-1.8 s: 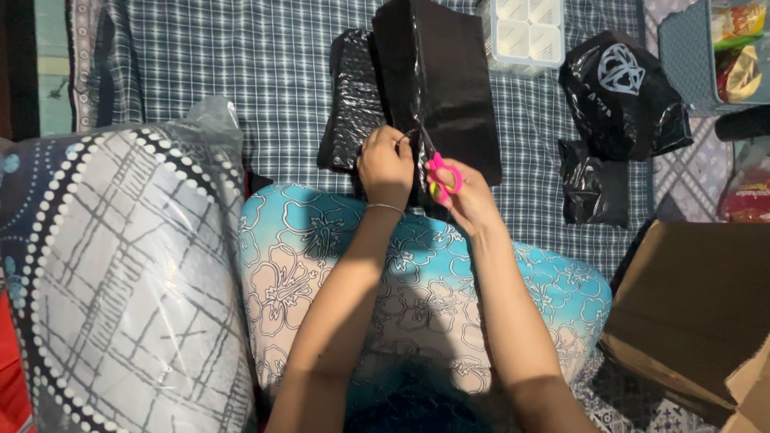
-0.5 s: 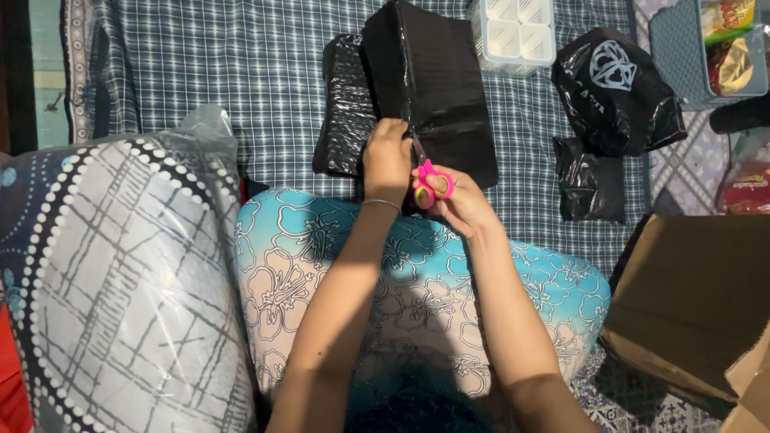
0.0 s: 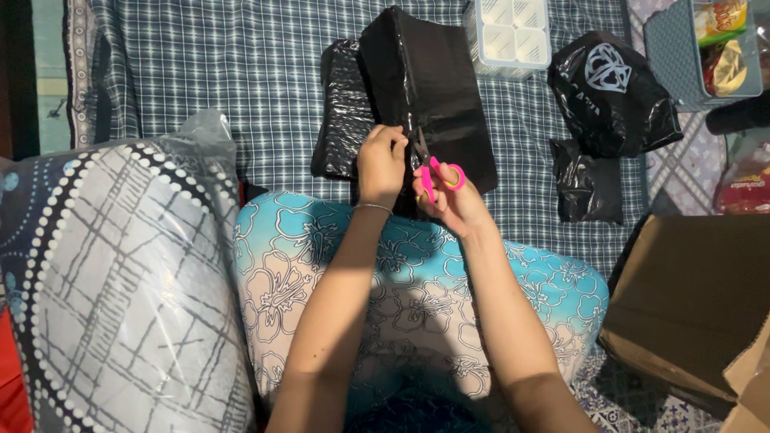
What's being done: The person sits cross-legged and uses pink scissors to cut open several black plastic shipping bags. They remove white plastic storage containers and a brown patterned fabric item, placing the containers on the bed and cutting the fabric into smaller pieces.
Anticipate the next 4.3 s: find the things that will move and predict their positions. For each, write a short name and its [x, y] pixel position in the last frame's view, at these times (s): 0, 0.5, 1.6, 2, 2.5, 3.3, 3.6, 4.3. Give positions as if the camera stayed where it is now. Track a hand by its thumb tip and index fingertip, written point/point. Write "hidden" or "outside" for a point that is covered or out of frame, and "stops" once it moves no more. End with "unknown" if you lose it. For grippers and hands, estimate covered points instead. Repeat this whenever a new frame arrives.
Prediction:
pink scissors: [432, 168] [434, 173] [429, 167] [426, 163] [430, 164] [430, 160] [429, 157] [525, 198]
left hand: [403, 139]/[400, 139] [402, 140]/[401, 139] [401, 133]/[402, 129] [403, 134]/[401, 133] [395, 133]/[395, 133] [401, 132]/[399, 131] [392, 127]/[392, 126] [404, 141]/[361, 122]
right hand: [446, 164]/[420, 175] [428, 177]/[423, 179] [429, 167]/[418, 175] [423, 164]/[415, 168] [424, 167]/[422, 173] [432, 158]/[420, 168] [429, 157]/[421, 166] [510, 206]/[538, 198]

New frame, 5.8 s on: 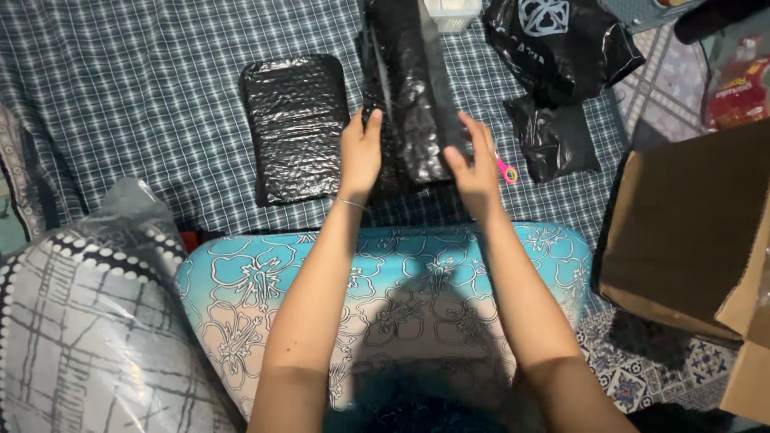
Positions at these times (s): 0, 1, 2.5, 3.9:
large black bubble wrap packaging: [409, 96] [352, 123] [439, 135] [575, 106]
large white container with ring handle: hidden [458, 97] [352, 96] [392, 128]
left hand: [378, 112]/[378, 107] [274, 123]/[282, 118] [318, 153]/[284, 117] [353, 180]/[331, 153]
right hand: [446, 153]/[462, 119] [512, 141]/[532, 123] [512, 139]/[498, 136] [583, 161]/[592, 150]

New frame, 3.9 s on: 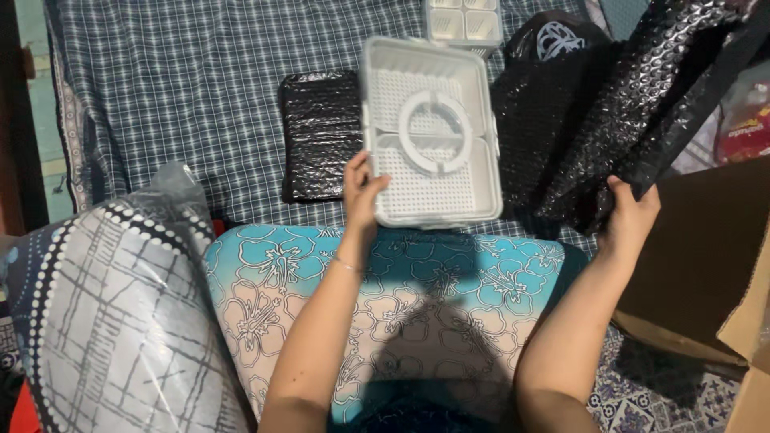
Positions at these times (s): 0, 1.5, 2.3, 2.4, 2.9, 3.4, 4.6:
large black bubble wrap packaging: [608, 126] [657, 142] [495, 142] [465, 144] [431, 152] [466, 139] outside
large white container with ring handle: [431, 132] [449, 156] [440, 155] [439, 155] stops
left hand: [387, 180]/[368, 153] [409, 175]/[395, 162] [375, 173]/[345, 131] [368, 173]/[350, 125] [378, 165]/[363, 143] [431, 173]/[413, 142] outside
right hand: [612, 179]/[622, 170] [646, 223]/[674, 197] [582, 188]/[589, 171] [558, 185]/[567, 169] [465, 187]/[477, 157] [451, 178]/[504, 145] outside

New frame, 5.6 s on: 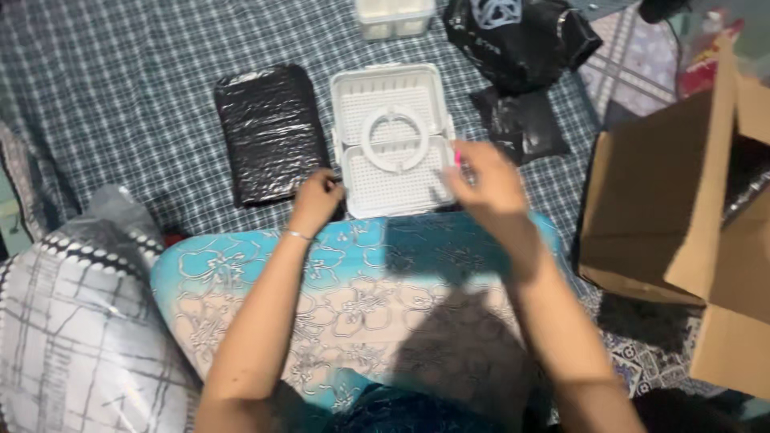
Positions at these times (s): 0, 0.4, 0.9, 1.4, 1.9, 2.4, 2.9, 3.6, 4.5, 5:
smaller black wrapped parcel: [273, 135] [273, 135] [273, 135] [273, 135] [273, 135] [272, 128] [260, 130] [232, 127] stops
large white container with ring handle: [393, 140] [393, 138] [389, 130] [391, 118] [395, 116] [409, 116] [401, 119] [389, 135] [376, 118] [372, 113]
left hand: [341, 189]/[333, 179] [355, 198]/[353, 190] [354, 194]/[357, 182] [361, 180]/[356, 167] [366, 171]/[354, 157] [332, 174]/[333, 152] [306, 166]/[313, 156] [358, 179]/[372, 157] [377, 165]/[373, 151] [385, 173]/[377, 151]
right hand: [469, 182]/[476, 152] [435, 165]/[457, 134] [448, 156]/[457, 142] [470, 140]/[465, 144] [480, 129]/[468, 131] [493, 134]/[481, 136] [491, 133]/[473, 135] [483, 125]/[465, 125] [449, 115]/[460, 117] [439, 6]/[445, 13]

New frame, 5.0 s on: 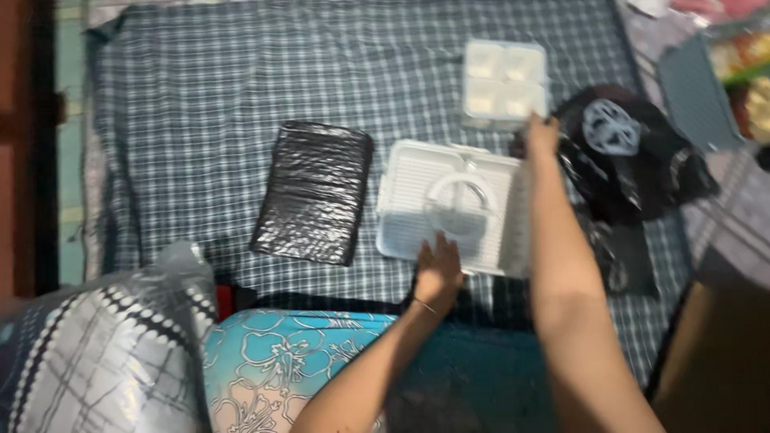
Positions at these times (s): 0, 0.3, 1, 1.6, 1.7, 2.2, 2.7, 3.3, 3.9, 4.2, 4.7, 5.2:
pink scissors: [562, 279] [562, 279] [562, 279] [562, 279] [562, 279] [562, 279] [562, 279] [543, 279] [526, 279] [470, 309] [428, 306] [428, 312]
smaller black wrapped parcel: [313, 192] [313, 192] [313, 192] [313, 192] [313, 192] [313, 192] [324, 190] [339, 213] [377, 230] [390, 227] [404, 228] [403, 230]
large white container with ring handle: [457, 208] [457, 208] [457, 208] [457, 208] [457, 208] [457, 200] [467, 121] [452, 123] stops
small white four-compartment container: [505, 84] [497, 80] [507, 158] [471, 207] [471, 204] [467, 106] stops
left hand: [454, 265]/[450, 241] [450, 259]/[447, 239] [447, 265]/[444, 247] [440, 260]/[417, 240] [437, 262]/[415, 243] [396, 238]/[373, 219] [316, 207]/[270, 189] [344, 241]/[295, 215] [371, 264]/[366, 239] [403, 269]/[384, 236] [421, 262]/[410, 238] [422, 264]/[411, 237]
right hand: [534, 108]/[536, 113] [533, 102]/[524, 104] [555, 195]/[539, 187] [510, 238]/[499, 227] [512, 247]/[501, 238] [469, 244]/[465, 235] [486, 179]/[480, 177] [527, 265]/[558, 248] [517, 258]/[519, 262] [476, 286]/[462, 278] [432, 282]/[427, 286] [434, 288]/[435, 300]

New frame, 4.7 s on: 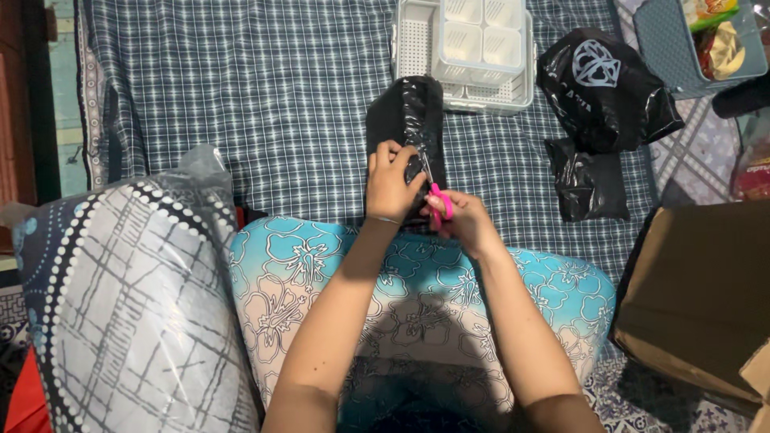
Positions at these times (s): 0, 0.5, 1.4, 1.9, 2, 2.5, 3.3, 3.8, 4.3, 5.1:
pink scissors: [436, 194] [435, 197] [432, 194] [434, 177] [436, 177] [435, 164] [475, 197] stops
smaller black wrapped parcel: [409, 147] [407, 149] [408, 146] [407, 147] [409, 147] [406, 146] [387, 147] stops
small white four-compartment container: [481, 35] [481, 35] [481, 35] [481, 35] [481, 35] [481, 35] [481, 35] [481, 35] [482, 36] [501, 33]
left hand: [424, 177]/[415, 152] [425, 179]/[417, 152] [426, 180]/[420, 150] [428, 181]/[415, 146] [429, 182]/[415, 147] [426, 178]/[412, 147] [381, 181]/[394, 139] [400, 177]/[390, 137] stops
right hand: [433, 196]/[427, 202] [435, 199]/[434, 213] [430, 216]/[445, 195] [433, 196]/[445, 177] [435, 193]/[444, 174] [435, 179]/[441, 161] [467, 206]/[482, 189] [478, 163]/[490, 160] [530, 63]/[523, 72] [559, 22]/[541, 49]

